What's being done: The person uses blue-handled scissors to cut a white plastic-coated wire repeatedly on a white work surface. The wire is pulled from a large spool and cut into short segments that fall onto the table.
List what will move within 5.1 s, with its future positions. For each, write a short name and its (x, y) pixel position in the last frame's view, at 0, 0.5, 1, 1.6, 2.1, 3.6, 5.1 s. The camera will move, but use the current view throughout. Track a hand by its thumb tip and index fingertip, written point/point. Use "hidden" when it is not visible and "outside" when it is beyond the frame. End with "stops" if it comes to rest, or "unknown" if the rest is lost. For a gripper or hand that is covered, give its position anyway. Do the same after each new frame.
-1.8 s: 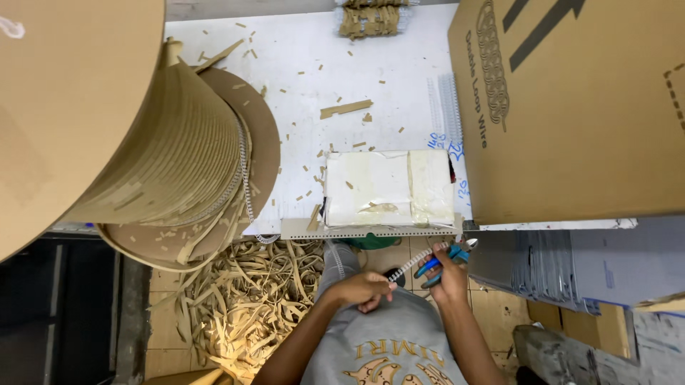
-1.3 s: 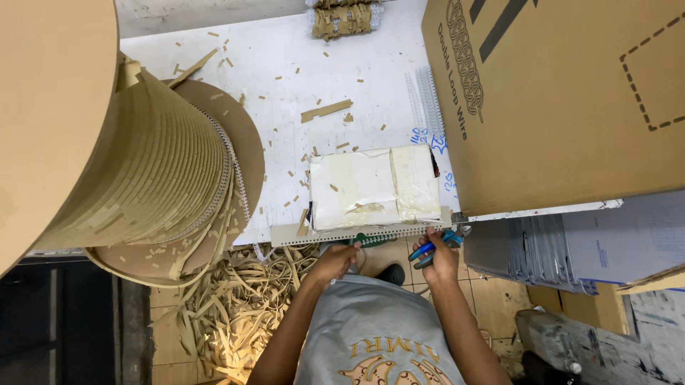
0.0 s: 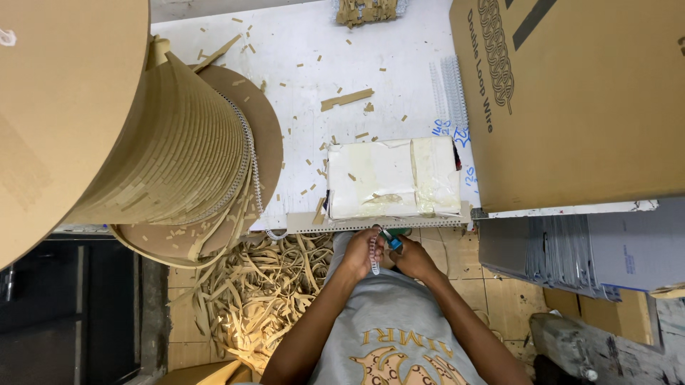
blue-handled wire cutters: (392, 243) (393, 243) (450, 238) (479, 227) (420, 246) (418, 246) (460, 237)
long white double-loop wire strand: (374, 252) (374, 253) (382, 257) (372, 246) (396, 264) (377, 237) (381, 259)
short white wire segment: hidden hidden (414, 224) (418, 217) (400, 172) stops
left hand: (377, 229)/(381, 230) (380, 229)/(380, 233) (384, 227)/(384, 229) (379, 221)/(384, 214) (409, 226)/(417, 239) (377, 226)/(386, 240) (384, 226)/(382, 230)
right hand: (389, 251)/(391, 242) (386, 252)/(391, 261) (438, 224)/(435, 231) (462, 213)/(464, 216) (397, 253)/(399, 249) (407, 244)/(408, 245) (459, 216)/(452, 227)

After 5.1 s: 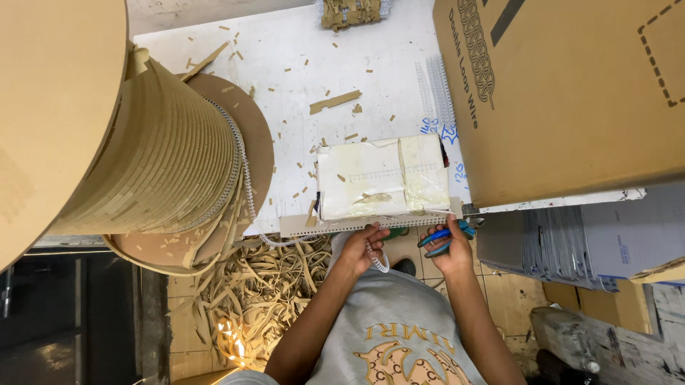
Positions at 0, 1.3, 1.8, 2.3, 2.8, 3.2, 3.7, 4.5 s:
blue-handled wire cutters: (454, 233) (408, 239) (459, 230) (458, 231) (442, 241) (386, 243) (385, 246) (455, 232)
long white double-loop wire strand: (376, 258) (383, 258) (401, 235) (378, 222) (371, 226) (373, 249) (375, 259) (377, 260)
short white wire segment: (413, 218) (392, 174) stops
left hand: (377, 225)/(375, 229) (397, 214)/(406, 234) (391, 256)/(387, 264) (373, 229)/(369, 245) (372, 228)/(374, 242) (369, 229)/(378, 237) (380, 223)/(377, 235) (378, 226)/(379, 228)
right hand: (451, 212)/(445, 223) (385, 248)/(386, 245) (440, 218)/(446, 221) (441, 218)/(450, 220) (430, 234)/(425, 243) (384, 253)/(389, 237) (375, 253)/(384, 262) (448, 214)/(447, 222)

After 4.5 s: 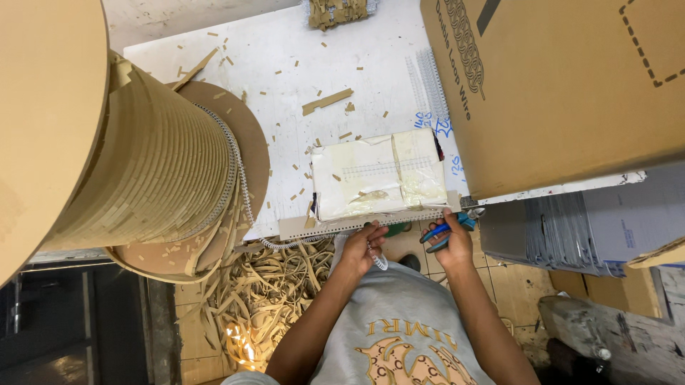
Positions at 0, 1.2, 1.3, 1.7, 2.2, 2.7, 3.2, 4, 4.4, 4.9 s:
blue-handled wire cutters: (454, 226) (453, 193) (449, 191) (443, 182) (438, 172) (429, 233) (448, 232) (450, 232) (387, 243) (385, 240)
long white double-loop wire strand: (378, 258) (347, 235) (350, 234) (348, 227) (353, 223) (375, 255) (411, 237) (372, 226) (367, 255) (366, 255)
short white wire segment: (385, 166) (385, 166) (385, 166) (384, 162) (381, 151) stops
short white wire segment: (387, 171) (387, 171) (387, 171) (385, 166) (382, 155) (383, 150) stops
short white wire segment: (412, 217) (386, 183) (383, 179) (384, 170) (383, 159) (384, 153) stops
left hand: (377, 224)/(378, 225) (346, 189)/(347, 175) (343, 188)/(344, 172) (342, 186)/(344, 168) (344, 182)/(354, 169) (386, 202)/(402, 226) (406, 232)/(404, 240) (370, 227)/(371, 243) (368, 223)/(371, 239) (371, 226)/(373, 232)
right hand: (446, 208)/(445, 216) (443, 182)/(431, 179) (439, 180)/(427, 176) (436, 170)/(423, 168) (429, 160)/(416, 155) (404, 239)/(407, 230) (433, 222)/(440, 224) (437, 220)/(442, 227) (388, 254)/(386, 243) (382, 252)/(382, 238)

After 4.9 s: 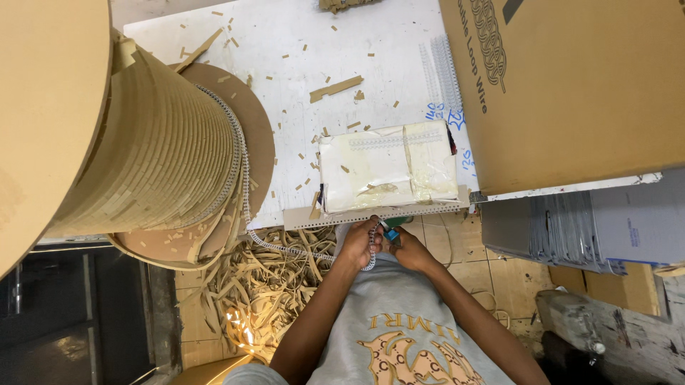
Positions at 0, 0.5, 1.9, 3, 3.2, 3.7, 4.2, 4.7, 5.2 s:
blue-handled wire cutters: (391, 233) (399, 236) (457, 180) (463, 221) (461, 222) (392, 233) (395, 235) (467, 220) (478, 203)
long white double-loop wire strand: (371, 248) (371, 254) (352, 230) (380, 216) (378, 214) (372, 248) (373, 256) (379, 254) (353, 249)
short white wire segment: hidden (413, 209) (398, 153) stops
left hand: (377, 218)/(379, 225) (381, 211)/(385, 222) (359, 170)/(356, 148) (374, 225)/(372, 243) (377, 215)/(376, 237) (376, 220)/(384, 227) (386, 210)/(385, 225) (385, 214)/(381, 220) (367, 197)/(372, 187)
right hand: (388, 245)/(387, 231) (392, 244)/(398, 251) (443, 170)/(431, 163) (448, 208)/(451, 212) (448, 209)/(449, 216) (392, 246)/(392, 226) (387, 241)/(398, 253) (456, 204)/(454, 214) (460, 193)/(456, 190)

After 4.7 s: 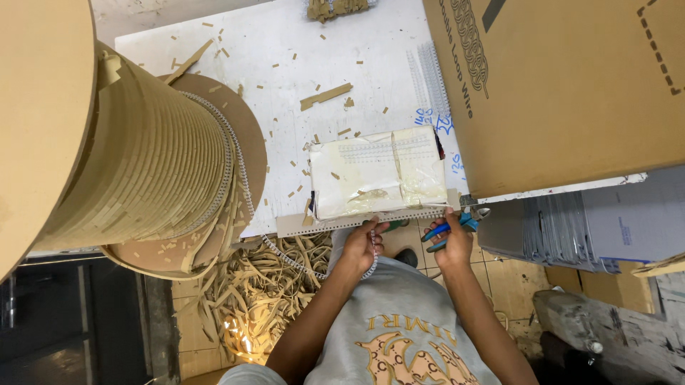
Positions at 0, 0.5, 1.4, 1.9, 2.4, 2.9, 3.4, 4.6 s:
blue-handled wire cutters: (458, 224) (467, 207) (410, 235) (460, 219) (456, 220) (387, 238) (385, 237) (461, 219)
long white double-loop wire strand: (372, 259) (345, 256) (386, 250) (386, 225) (373, 219) (365, 239) (341, 244) (318, 233)
short white wire segment: (411, 215) (400, 208) (387, 158) stops
left hand: (378, 220)/(374, 225) (357, 203)/(362, 193) (392, 210)/(403, 239) (374, 240)/(369, 248) (372, 223)/(374, 240) (369, 223)/(370, 228) (375, 219)/(372, 229) (373, 219)/(379, 211)
right hand: (447, 208)/(445, 218) (449, 197)/(445, 195) (388, 242)/(390, 244) (439, 208)/(450, 212) (439, 208)/(447, 215) (383, 249)/(384, 238) (371, 245)/(388, 252) (449, 204)/(446, 210)

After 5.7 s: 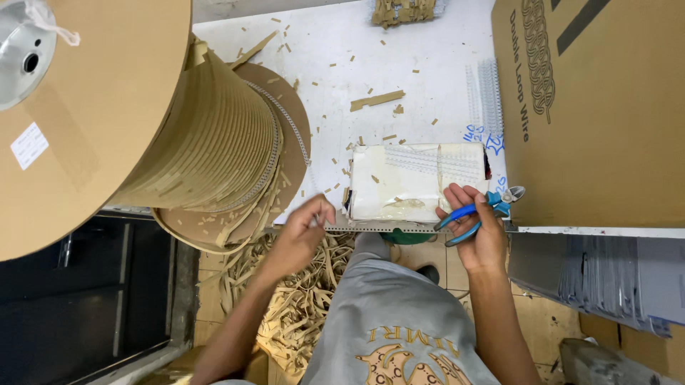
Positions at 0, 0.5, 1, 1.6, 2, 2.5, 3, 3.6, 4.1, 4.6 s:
blue-handled wire cutters: (484, 210) (487, 214) (489, 216) (478, 282) (504, 261) (525, 271) (492, 246) (490, 247) (488, 248) (425, 257)
long white double-loop wire strand: (316, 198) (266, 80) (48, 244) (335, 307) (441, 268) (474, 270) (428, 243) (411, 230) (409, 232) (393, 258)
left hand: (323, 228)/(336, 224) (354, 3)/(370, 6) outside/(29, 86) (441, 297)/(452, 255) (421, 263)/(416, 289) (443, 286)/(439, 299) (406, 256)/(407, 262) (400, 234)/(397, 248) (400, 231)/(398, 249) (402, 235)/(405, 245)
right hand: (480, 195)/(466, 188) (480, 198)/(467, 191) (478, 204)/(465, 198) (450, 288)/(454, 278) (492, 250)/(492, 254) (509, 255)/(507, 253) (478, 231)/(479, 234) (475, 229)/(475, 235) (480, 230)/(479, 237) (415, 259)/(419, 253)

